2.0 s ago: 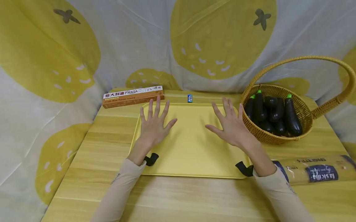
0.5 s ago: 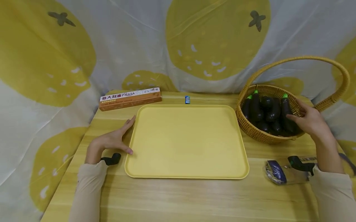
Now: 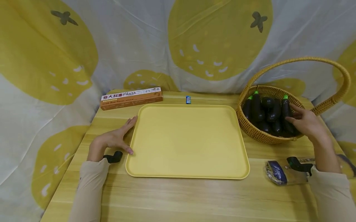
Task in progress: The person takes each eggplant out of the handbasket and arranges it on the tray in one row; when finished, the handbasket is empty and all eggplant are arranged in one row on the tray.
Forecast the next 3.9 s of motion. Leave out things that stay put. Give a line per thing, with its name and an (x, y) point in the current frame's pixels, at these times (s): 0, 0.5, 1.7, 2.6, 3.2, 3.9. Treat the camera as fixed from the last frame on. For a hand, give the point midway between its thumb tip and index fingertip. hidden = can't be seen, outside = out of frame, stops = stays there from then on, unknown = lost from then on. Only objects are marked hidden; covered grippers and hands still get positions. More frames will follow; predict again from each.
dark purple eggplant: (288, 115) (286, 117) (284, 118) (217, 123) (172, 123) (154, 124)
right hand: (287, 108) (284, 108) (279, 108) (209, 115) (165, 117) (147, 118)

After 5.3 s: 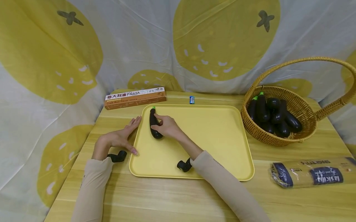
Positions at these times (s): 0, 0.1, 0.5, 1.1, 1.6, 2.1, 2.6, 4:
right hand: (149, 119) (148, 119) (147, 119) (146, 119) (166, 109) (245, 97) (285, 102) (281, 108)

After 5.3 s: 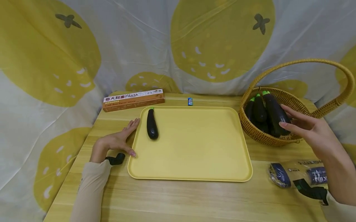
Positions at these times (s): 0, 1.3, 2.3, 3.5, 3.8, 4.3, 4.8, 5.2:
dark purple eggplant: (276, 113) (206, 118) (162, 125) stops
right hand: (280, 115) (202, 118) (156, 125) (154, 125) (154, 125) (164, 119) (216, 108) (260, 104)

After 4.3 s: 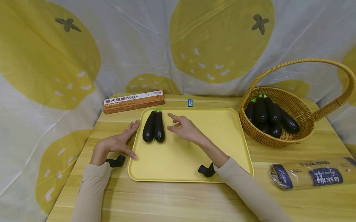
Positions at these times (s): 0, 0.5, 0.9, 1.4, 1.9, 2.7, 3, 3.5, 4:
dark purple eggplant: (272, 110) (272, 110) (272, 110) (272, 110) (272, 111) (275, 114) (272, 113) (275, 115) (278, 117)
right hand: (164, 120) (215, 109) (260, 104) (273, 105) (272, 109) (276, 113) (273, 112) (273, 116) (279, 118)

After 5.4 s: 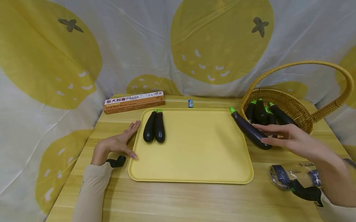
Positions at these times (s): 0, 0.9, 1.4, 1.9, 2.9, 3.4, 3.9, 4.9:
dark purple eggplant: (250, 131) (178, 127) (174, 125) (175, 126) (171, 126) stops
right hand: (254, 132) (176, 127) (173, 126) (172, 126) (168, 127) (167, 126) (175, 125) (261, 105)

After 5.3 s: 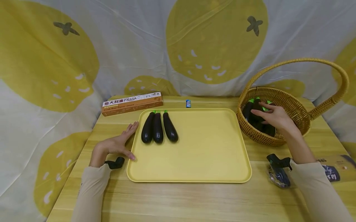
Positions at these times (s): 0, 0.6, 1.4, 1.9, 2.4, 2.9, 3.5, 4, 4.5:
dark purple eggplant: (258, 110) (257, 110) (268, 118) (265, 118) (262, 118) (263, 118) (266, 119) (267, 121) (263, 124)
right hand: (253, 106) (258, 108) (271, 117) (267, 119) (260, 116) (261, 115) (265, 118) (268, 120) (266, 123)

